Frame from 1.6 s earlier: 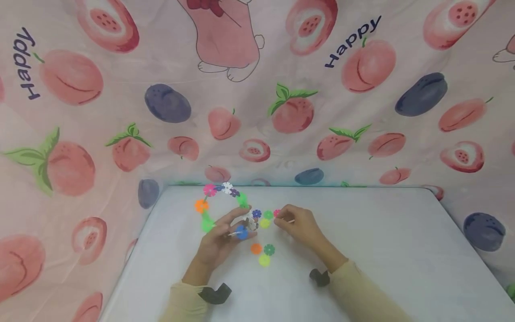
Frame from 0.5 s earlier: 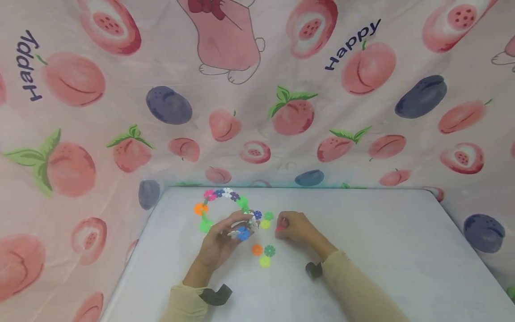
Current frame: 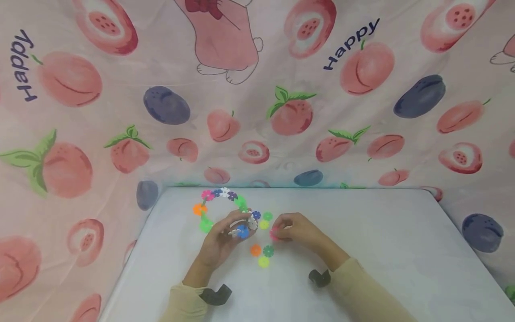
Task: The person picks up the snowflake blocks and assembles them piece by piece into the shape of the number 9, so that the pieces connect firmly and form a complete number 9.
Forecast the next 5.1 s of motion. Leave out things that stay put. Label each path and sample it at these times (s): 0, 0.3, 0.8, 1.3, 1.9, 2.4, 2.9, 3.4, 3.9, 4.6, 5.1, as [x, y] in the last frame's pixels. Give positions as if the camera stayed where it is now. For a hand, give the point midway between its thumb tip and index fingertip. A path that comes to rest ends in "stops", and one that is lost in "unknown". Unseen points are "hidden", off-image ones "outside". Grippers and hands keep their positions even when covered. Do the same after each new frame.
pink snowflake block: [274, 233] [270, 235] [264, 234] [263, 233] [262, 231] [263, 231] [262, 232] [254, 227] [255, 230] stops
left hand: [242, 217] [242, 216] [243, 217] [244, 217] [248, 220] [250, 223] [249, 223] [240, 220] [240, 222] [247, 230] [250, 230]
right hand: [274, 232] [271, 234] [265, 232] [265, 232] [265, 231] [266, 232] [264, 231] [269, 235] [268, 248] [273, 248] [276, 241]

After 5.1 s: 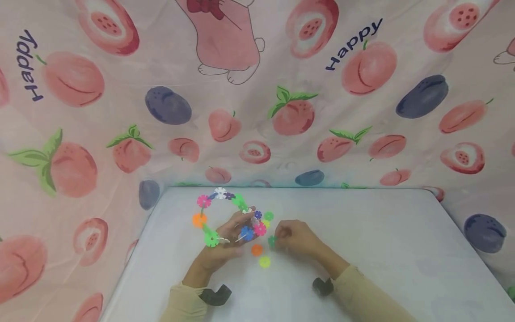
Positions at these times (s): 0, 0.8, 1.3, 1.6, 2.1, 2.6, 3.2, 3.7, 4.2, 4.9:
multicolored snowflake block assembly: [225, 218] [225, 218] [225, 220] [222, 220] [224, 222] [226, 223] [227, 223] [226, 222] [218, 219] [213, 219]
pink snowflake block: [260, 229] [259, 222] [260, 220] [258, 218] [260, 221] [260, 224] [260, 227] [259, 225] [251, 219] [244, 220]
dark green snowflake block: [272, 241] [272, 227] [269, 225] [269, 224] [268, 225] [268, 227] [268, 231] [267, 228] [259, 225] [253, 226]
left hand: [251, 231] [252, 228] [253, 226] [251, 225] [253, 228] [254, 231] [254, 231] [254, 228] [248, 222] [239, 223]
right hand: [277, 241] [276, 230] [272, 230] [271, 229] [272, 231] [273, 233] [273, 236] [271, 235] [267, 229] [269, 217]

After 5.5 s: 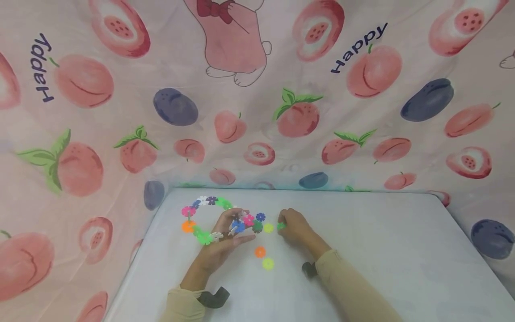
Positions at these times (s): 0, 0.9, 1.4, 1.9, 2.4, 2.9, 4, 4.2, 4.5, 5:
light green snowflake block: [281, 226] [271, 232] [270, 232] [267, 234] [270, 232] [270, 232] [266, 230] [265, 230] [264, 230] [259, 230]
right hand: [281, 228] [274, 230] [273, 231] [270, 234] [272, 232] [272, 231] [269, 231] [270, 237] [271, 247] [270, 261]

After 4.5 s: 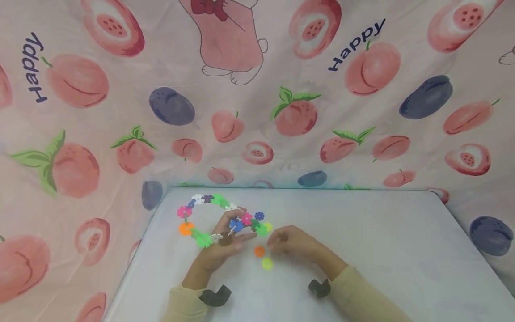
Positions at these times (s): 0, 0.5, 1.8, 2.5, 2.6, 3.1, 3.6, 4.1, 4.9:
multicolored snowflake block assembly: [217, 220] [213, 218] [210, 220] [210, 223] [210, 224] [212, 227] [213, 229] [203, 227] [203, 226]
pink snowflake block: [246, 219] [242, 217] [238, 216] [237, 215] [237, 215] [239, 217] [240, 220] [226, 217] [225, 217]
dark green snowflake block: [255, 226] [251, 224] [246, 221] [246, 218] [246, 218] [248, 218] [250, 220] [235, 217] [237, 217]
light green snowflake block: [262, 230] [257, 230] [253, 226] [252, 223] [252, 223] [254, 222] [255, 224] [242, 222] [242, 223]
yellow snowflake block: [267, 264] [266, 263] [263, 237] [258, 232] [258, 232] [259, 229] [260, 228] [247, 228] [248, 229]
left hand: [247, 228] [245, 222] [244, 214] [243, 213] [244, 213] [245, 213] [246, 215] [232, 214] [232, 214]
right hand: [269, 247] [268, 260] [266, 239] [261, 235] [261, 235] [263, 233] [262, 232] [268, 228] [270, 233]

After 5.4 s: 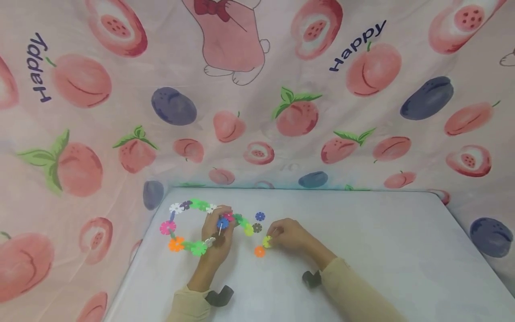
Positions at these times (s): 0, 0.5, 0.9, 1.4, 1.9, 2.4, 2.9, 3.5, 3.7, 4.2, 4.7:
yellow snowflake block: [267, 241] [261, 240] [259, 237] [261, 235] [262, 235] [259, 235] [254, 233] [254, 234] [254, 234] [251, 233] [249, 230]
orange snowflake block: [260, 251] [260, 251] [260, 251] [260, 251] [260, 251] [260, 251] [260, 251] [261, 253] [262, 251] [262, 242] [260, 239]
right hand: [271, 239] [266, 240] [264, 240] [265, 237] [266, 237] [262, 236] [262, 246] [263, 253] [265, 253] [265, 242] [263, 241]

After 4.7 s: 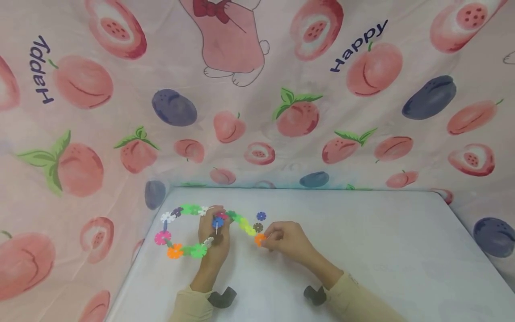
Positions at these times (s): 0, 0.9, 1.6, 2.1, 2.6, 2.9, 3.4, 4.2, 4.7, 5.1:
dark blue snowflake block: [261, 216] [261, 216] [261, 216] [261, 216] [261, 216] [261, 216] [260, 215] [260, 229] [270, 240] [271, 243]
right hand: [264, 242] [265, 236] [266, 233] [261, 235] [268, 222] [267, 221] [262, 216] [266, 232] [275, 240] [274, 244]

